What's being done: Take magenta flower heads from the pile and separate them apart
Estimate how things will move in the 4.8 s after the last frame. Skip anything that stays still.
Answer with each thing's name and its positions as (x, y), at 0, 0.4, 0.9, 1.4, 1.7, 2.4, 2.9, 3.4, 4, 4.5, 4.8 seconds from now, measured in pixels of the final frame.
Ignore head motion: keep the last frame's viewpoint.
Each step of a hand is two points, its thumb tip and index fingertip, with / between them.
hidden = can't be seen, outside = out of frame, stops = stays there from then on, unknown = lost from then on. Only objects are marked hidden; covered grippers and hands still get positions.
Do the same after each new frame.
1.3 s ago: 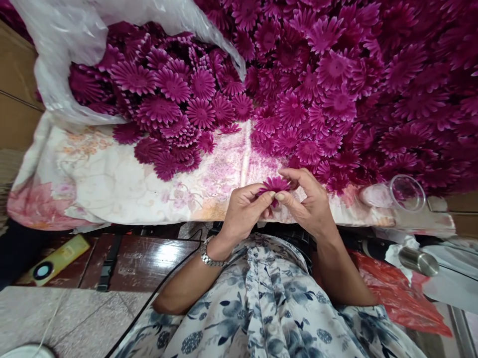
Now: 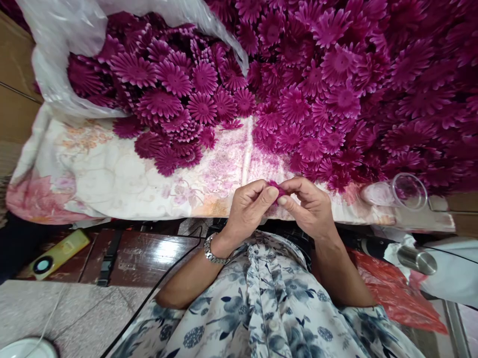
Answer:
magenta flower head stack: (275, 192) (280, 190) (276, 180) (286, 185) (288, 189) (294, 190) (284, 181) (279, 180) (292, 182) (281, 179) (277, 182)
magenta flower head: hidden (297, 185) (301, 177) hidden hidden hidden hidden hidden hidden hidden hidden
magenta flower head: hidden hidden hidden hidden hidden hidden (312, 183) (333, 181) hidden hidden hidden
left hand: (276, 189)/(268, 207) (270, 193)/(268, 203) (270, 191)/(274, 194) (281, 185)/(279, 191) (284, 193)/(282, 199) (289, 197)/(287, 194) (277, 182)/(272, 190) (270, 179)/(267, 186) (290, 187)/(294, 173) (274, 179)/(274, 185) (275, 181)/(268, 190)
right hand: (279, 198)/(280, 193) (296, 188)/(296, 187) (308, 180)/(305, 172) (298, 187)/(290, 172) (287, 190)/(287, 185) (292, 190)/(292, 207) (308, 182)/(304, 185) (341, 178)/(329, 184) (306, 184)/(304, 169) (306, 182)/(301, 173) (310, 180)/(309, 180)

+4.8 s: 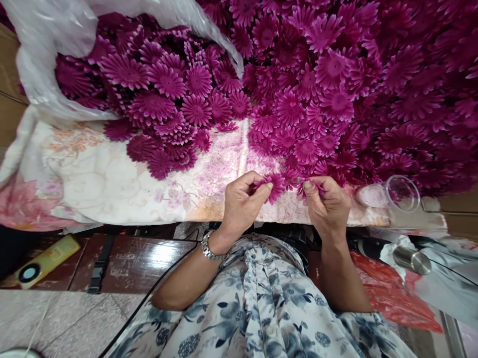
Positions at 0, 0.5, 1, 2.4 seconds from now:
left hand: (270, 184)/(263, 194) (277, 186)/(264, 200) (283, 201)/(269, 200) (267, 186)/(274, 167)
right hand: (305, 183)/(304, 183) (294, 187)/(305, 167) (283, 198)/(282, 200) (299, 196)/(308, 176)

